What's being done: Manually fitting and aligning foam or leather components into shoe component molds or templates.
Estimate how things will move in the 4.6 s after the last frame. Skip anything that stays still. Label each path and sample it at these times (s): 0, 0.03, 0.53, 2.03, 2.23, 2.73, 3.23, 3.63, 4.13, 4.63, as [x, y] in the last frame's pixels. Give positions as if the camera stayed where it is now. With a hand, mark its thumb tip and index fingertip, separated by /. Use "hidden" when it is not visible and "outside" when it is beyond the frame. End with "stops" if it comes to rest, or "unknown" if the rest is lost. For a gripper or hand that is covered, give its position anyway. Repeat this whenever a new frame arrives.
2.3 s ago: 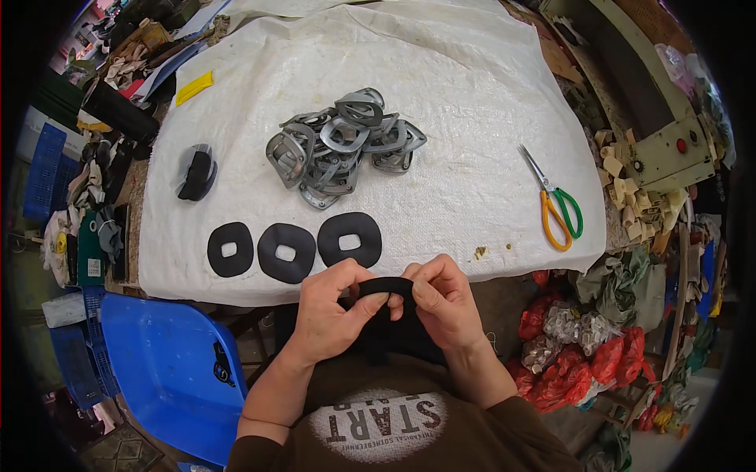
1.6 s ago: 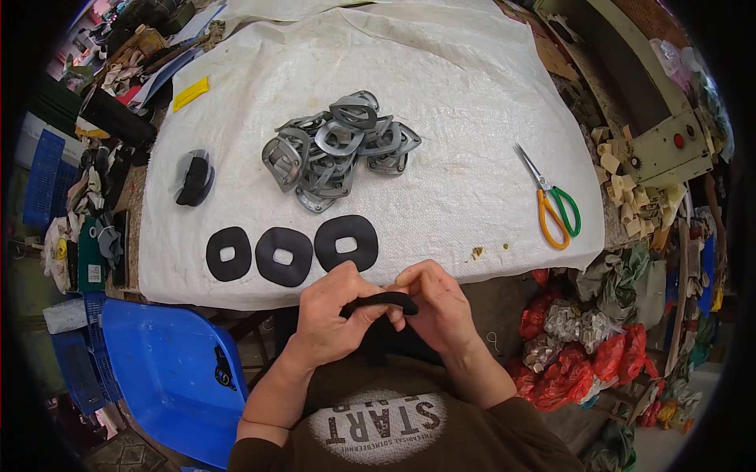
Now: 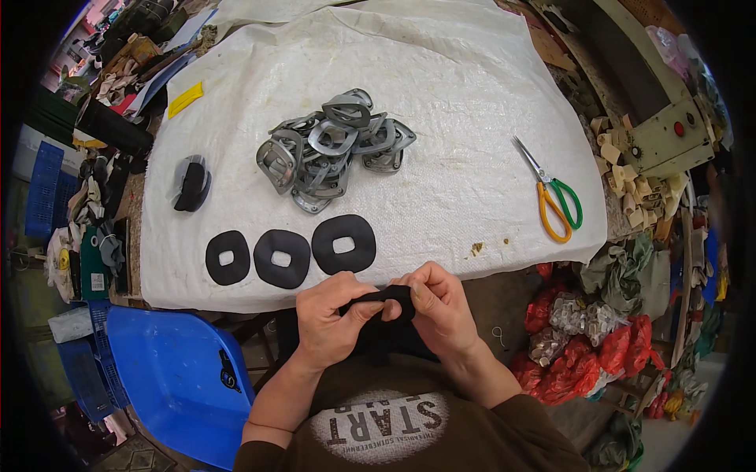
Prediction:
black fabric-covered buckle: [380, 297] [381, 298] [384, 305] [384, 297] [382, 296] [382, 303] [379, 305] [378, 305] [380, 326] [378, 314]
left hand: [386, 303]/[379, 293] [386, 303]/[380, 293] [388, 307]/[385, 298] [369, 298]/[375, 286] [365, 302]/[374, 290] [377, 308]/[373, 298] [382, 312]/[378, 303] [381, 314]/[376, 303] [387, 325]/[381, 314] [380, 317]/[378, 308]
right hand: [415, 289]/[408, 293] [415, 289]/[409, 294] [417, 290]/[400, 290] [401, 310]/[409, 303] [400, 308]/[407, 304] [410, 280]/[403, 283] [416, 302]/[414, 300] [410, 303]/[410, 306] [406, 312]/[399, 316] [410, 311]/[405, 312]

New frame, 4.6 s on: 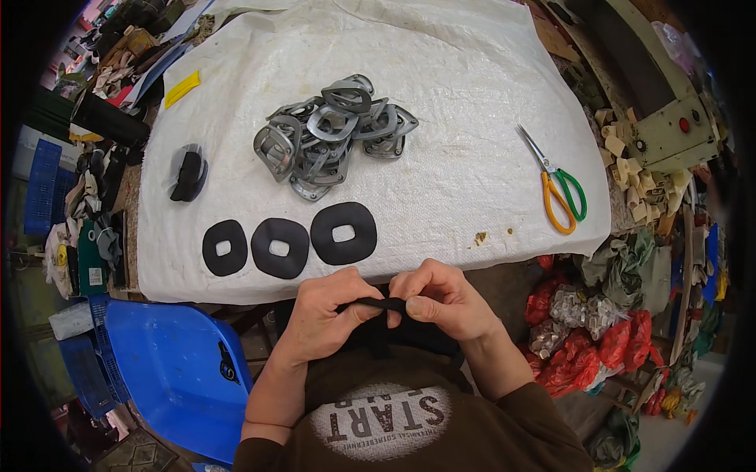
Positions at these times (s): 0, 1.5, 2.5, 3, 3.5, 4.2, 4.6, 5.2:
black fabric-covered buckle: [378, 304] [393, 313] [388, 294] [389, 286] [387, 285] [384, 292] [400, 318] [394, 302]
left hand: [380, 308]/[378, 299] [378, 308]/[386, 297] [391, 299]/[387, 290] [389, 288]/[387, 284] [362, 274]/[390, 273] [363, 273]/[378, 295] [392, 288]/[392, 313] [384, 281]/[382, 303]
right hand: [411, 302]/[406, 303] [405, 292]/[389, 274] [402, 299]/[396, 284] [405, 295]/[403, 285] [393, 305]/[393, 292] [407, 288]/[395, 274] [401, 279]/[398, 290] [407, 282]/[402, 284]

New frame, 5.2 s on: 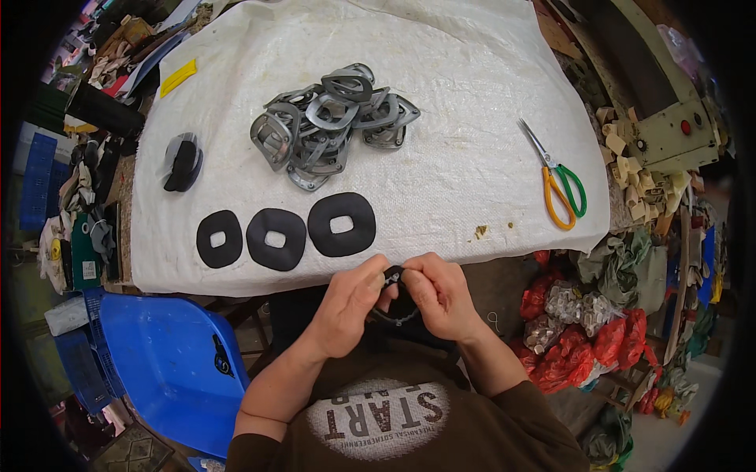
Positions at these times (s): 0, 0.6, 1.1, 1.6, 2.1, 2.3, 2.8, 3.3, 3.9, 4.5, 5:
black fabric-covered buckle: [395, 295] [392, 279] [396, 286] [400, 272] [396, 290] [383, 282] [382, 278] [211, 324] [216, 345] [221, 362] [221, 362]
gray metal buckle frame: [347, 86] [347, 86] [347, 86] [347, 86] [347, 86] [347, 86] [347, 86] [347, 86] [347, 86] [372, 83] [381, 105]
left hand: [384, 274]/[382, 296] [370, 262]/[379, 284] [376, 261]/[383, 284] [369, 260]/[384, 274] [372, 257]/[382, 290] [352, 247]/[365, 281] [347, 259]/[358, 285] [196, 328]/[203, 321] [199, 317]/[193, 303] [359, 258]/[361, 238] [356, 256]/[363, 233]
right hand: [408, 275]/[402, 276] [412, 262]/[403, 271] [412, 271]/[402, 287] [427, 260]/[409, 278] [410, 269]/[401, 287] [403, 277]/[388, 290] [404, 273]/[387, 290] [374, 249]/[378, 236] [380, 98]/[385, 86] [384, 83]/[385, 83] [397, 114]/[390, 105]

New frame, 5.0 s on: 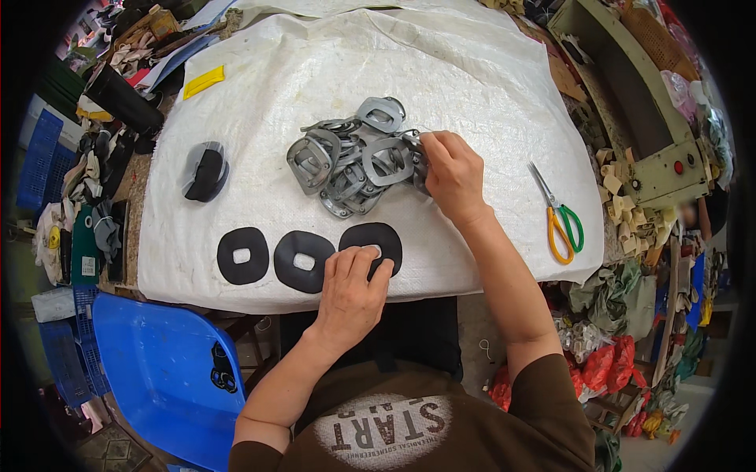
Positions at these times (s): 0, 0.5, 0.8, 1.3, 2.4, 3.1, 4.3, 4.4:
gray metal buckle frame: [416, 144] [445, 165] [492, 177] [394, 278] [375, 251] stops
left hand: [378, 283]/[388, 262] [390, 281]/[402, 256] [387, 286]/[398, 264] [366, 271]/[378, 259] [340, 284]/[340, 270] stops
right hand: [427, 153]/[423, 144] [459, 171]/[458, 166] [502, 176]/[496, 176] [397, 301]/[390, 283] [385, 282]/[382, 232] [378, 284]/[375, 236] stops

